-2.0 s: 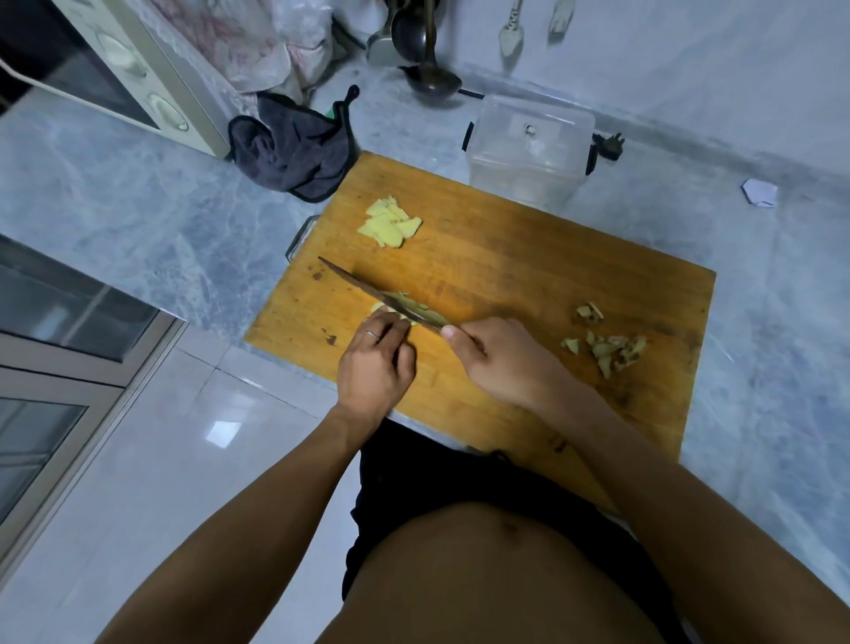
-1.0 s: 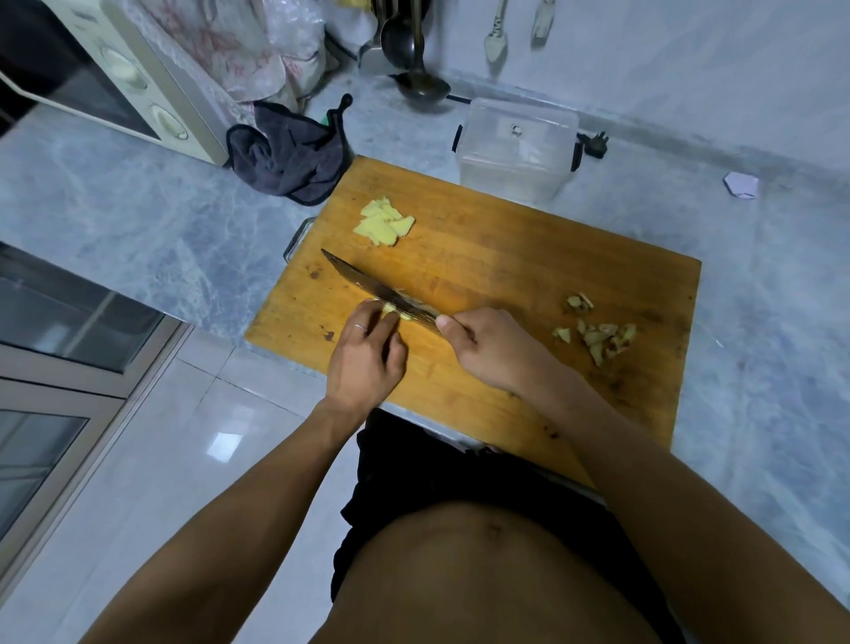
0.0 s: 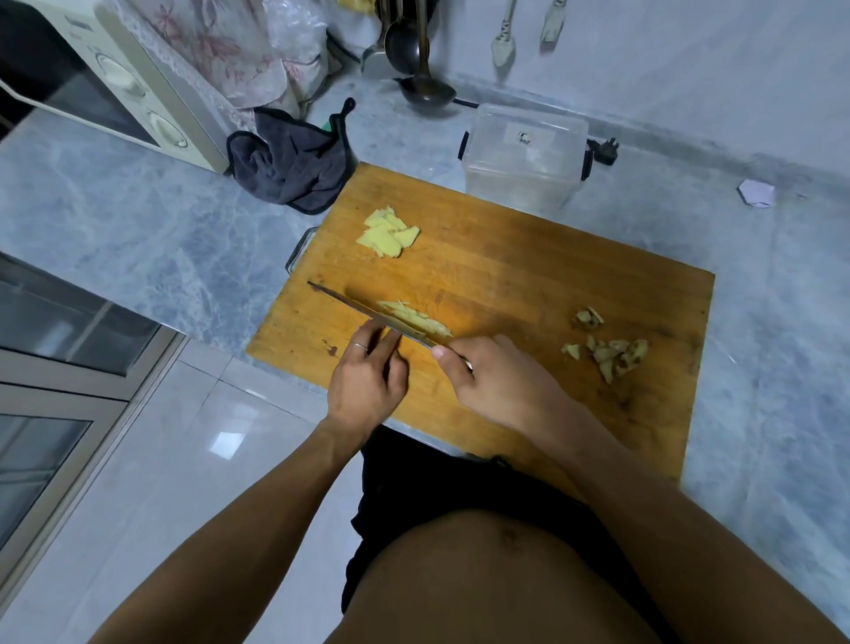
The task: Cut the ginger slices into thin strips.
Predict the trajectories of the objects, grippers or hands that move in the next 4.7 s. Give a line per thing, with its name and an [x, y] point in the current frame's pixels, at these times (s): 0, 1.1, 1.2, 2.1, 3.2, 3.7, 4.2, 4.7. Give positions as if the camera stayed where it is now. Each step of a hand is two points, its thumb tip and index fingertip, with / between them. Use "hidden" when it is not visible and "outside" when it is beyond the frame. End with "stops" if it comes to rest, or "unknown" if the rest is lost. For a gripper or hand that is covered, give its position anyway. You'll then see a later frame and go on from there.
kitchen knife: [385, 320] [379, 323] [378, 324] [372, 323] stops
right hand: [434, 346]/[467, 382] [429, 351]/[442, 375] [427, 352]/[440, 375] [419, 354]/[445, 384] [419, 357]/[434, 373] [416, 349]/[428, 365] [414, 350]/[429, 367] [417, 350]/[433, 376]

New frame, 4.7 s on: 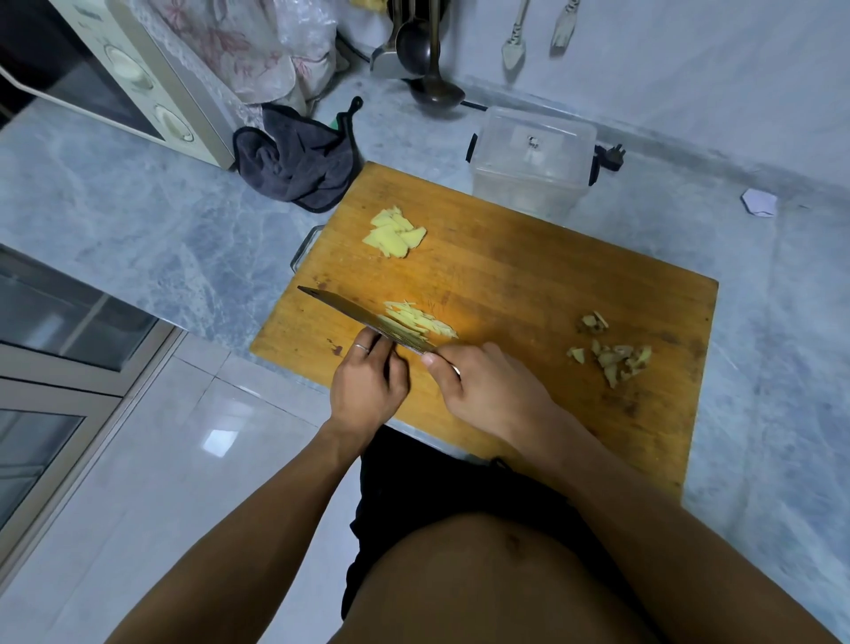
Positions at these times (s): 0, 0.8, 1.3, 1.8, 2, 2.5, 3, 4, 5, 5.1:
left hand: [392, 354]/[397, 346] [392, 355]/[395, 349] [392, 356]/[394, 356] [391, 354]/[395, 350] [391, 355]/[393, 355] [390, 355]/[395, 350] [379, 347]/[379, 328] [378, 348]/[381, 337] [378, 348]/[381, 330] [378, 348]/[380, 330]
right hand: [426, 351]/[441, 377] [422, 357]/[435, 373] [415, 355]/[434, 375] [422, 354]/[440, 381] [421, 352]/[447, 382] [414, 347]/[431, 371] [422, 330]/[458, 363] [409, 342]/[431, 374] [417, 345]/[440, 376] [420, 342]/[446, 378]

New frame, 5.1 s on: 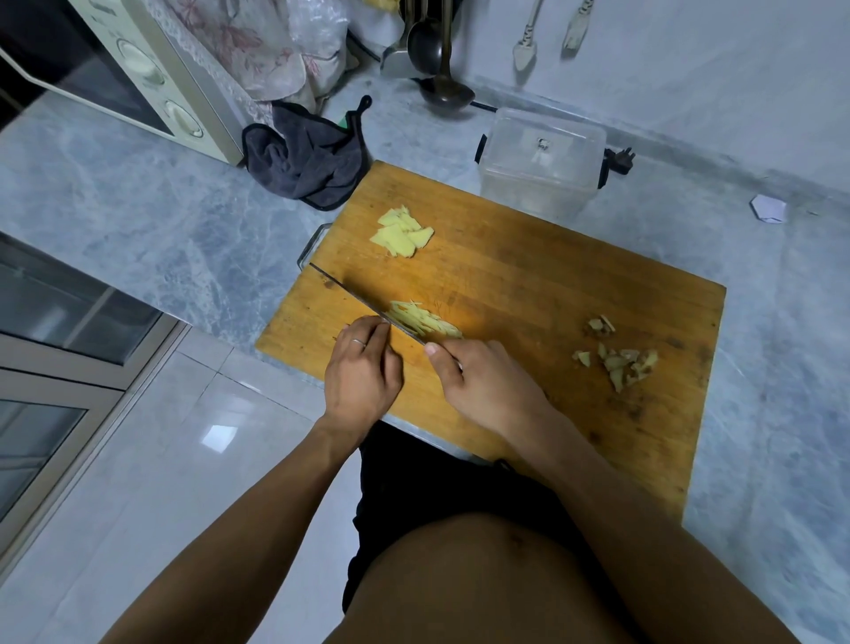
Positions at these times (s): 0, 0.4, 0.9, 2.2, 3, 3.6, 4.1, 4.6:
kitchen knife: [381, 313] [378, 312] [404, 298] [490, 305] [516, 278] [550, 238] [537, 240] [545, 240]
bunch of thin ginger strips: [421, 320] [420, 319] [409, 319] [430, 322] [458, 309] [492, 247] stops
left hand: [384, 348]/[386, 329] [383, 348]/[385, 329] [375, 340]/[389, 324] [401, 312]/[401, 308] [439, 316]/[448, 300] [475, 250]/[479, 235] [447, 248]/[460, 250] [459, 248]/[473, 246]
right hand: [428, 343]/[453, 379] [423, 338]/[448, 373] [447, 327]/[479, 365] [519, 343]/[529, 320] [546, 319]/[548, 326] [579, 281]/[575, 286] [565, 284]/[559, 296] [572, 285]/[563, 294]

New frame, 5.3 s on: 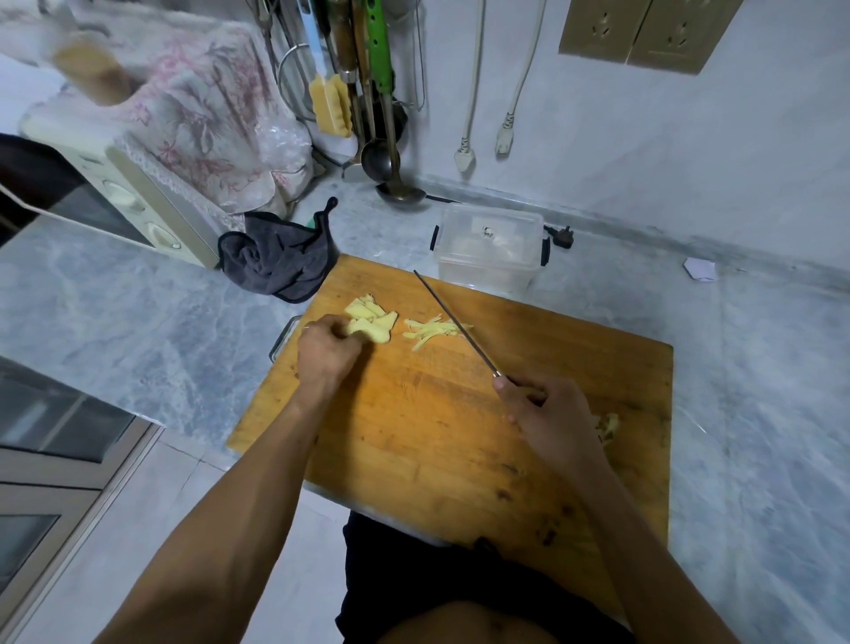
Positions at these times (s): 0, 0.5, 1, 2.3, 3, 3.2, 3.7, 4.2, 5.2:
kitchen knife: [466, 335] [463, 340] [440, 357] [411, 393] [450, 364] [445, 359] [451, 356] [440, 363] [392, 416]
oblong ginger slice: [372, 331] [362, 364] [379, 418] stops
thin ginger slice: hidden [355, 331] [355, 336] [377, 412] [374, 413] [374, 413] [374, 413] [374, 413] hidden
small ginger slice: hidden hidden hidden [358, 314] [358, 314] [357, 312] [365, 311] [371, 403] [370, 414]
left hand: [362, 333]/[346, 320] [352, 360]/[348, 362] [363, 352]/[354, 340] [371, 402]/[364, 401] [349, 340]/[355, 330] [345, 338]/[356, 335] [358, 323]/[364, 308] [369, 396]/[364, 391] [369, 423]/[367, 431]
right hand: [499, 373]/[497, 374] [494, 377]/[487, 384] [476, 397]/[469, 411] [454, 426]/[453, 434] [485, 402]/[478, 409] [482, 399]/[474, 404] [486, 398]/[478, 404] [476, 403]/[467, 410] [433, 430]/[463, 465]

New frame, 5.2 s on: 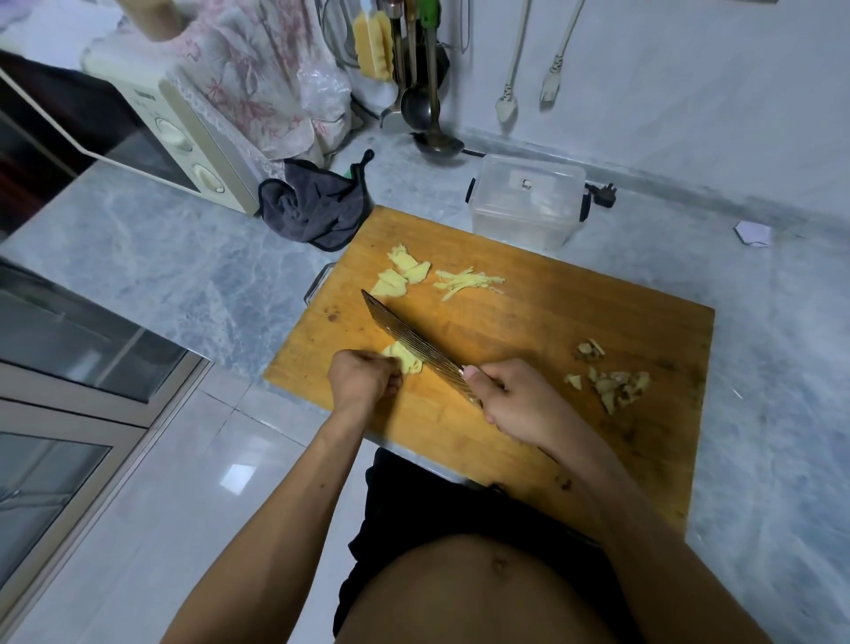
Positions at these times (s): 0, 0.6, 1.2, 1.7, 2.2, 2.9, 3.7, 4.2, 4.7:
kitchen knife: [422, 349] [411, 340] [408, 341] [406, 345] [398, 353] [393, 359] [390, 355] stops
left hand: [398, 364]/[396, 370] [387, 377]/[396, 362] [386, 378]/[388, 368] [394, 385]/[391, 366] [396, 375]/[398, 367] [402, 383]/[406, 370] stops
right hand: [462, 366]/[490, 400] [456, 357]/[494, 383] [454, 353]/[487, 387] [452, 358]/[488, 391] [444, 376]/[481, 401] [439, 382]/[447, 400] [437, 381]/[439, 389] [438, 374]/[458, 404] [434, 377]/[449, 401]

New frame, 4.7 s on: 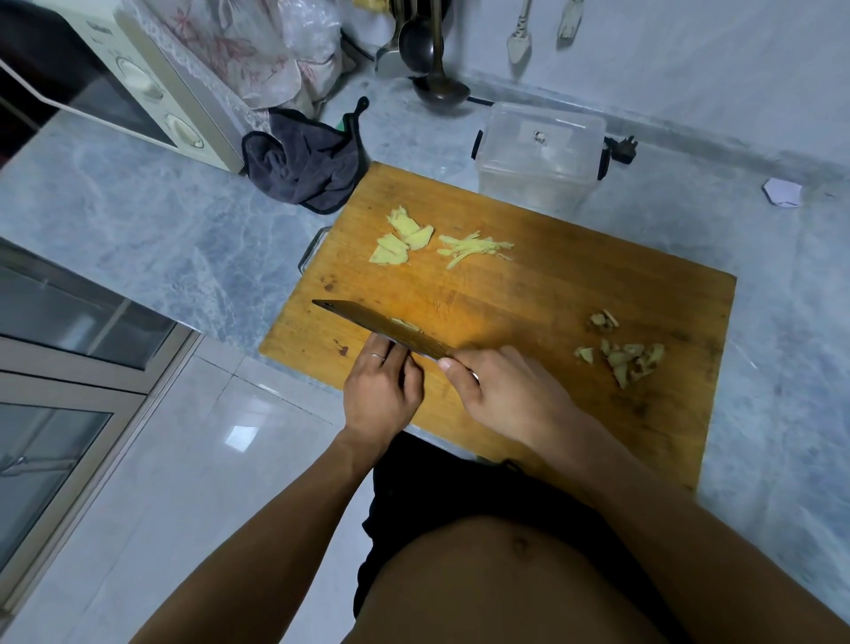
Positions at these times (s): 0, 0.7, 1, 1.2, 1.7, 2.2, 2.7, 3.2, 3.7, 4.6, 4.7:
kitchen knife: [390, 329] [383, 324] [386, 327] [387, 327] [379, 329] [384, 332] [381, 333] [423, 318] [395, 323] [385, 337] [384, 336]
left hand: [406, 360]/[411, 342] [404, 361]/[411, 346] [404, 362]/[414, 345] [404, 361]/[413, 344] [401, 363]/[404, 365] [401, 362]/[411, 355] [399, 363]/[402, 368] [394, 354]/[402, 341] [409, 363]/[409, 340] [407, 365]/[407, 359] [406, 365]/[406, 362]
right hand: [442, 356]/[456, 380] [433, 351]/[448, 377] [437, 352]/[462, 384] [435, 352]/[462, 385] [427, 355]/[432, 359] [434, 356]/[456, 383] [431, 359]/[432, 345] [467, 348]/[471, 328] [450, 348]/[473, 378] [436, 363]/[437, 352] [437, 364]/[437, 351]

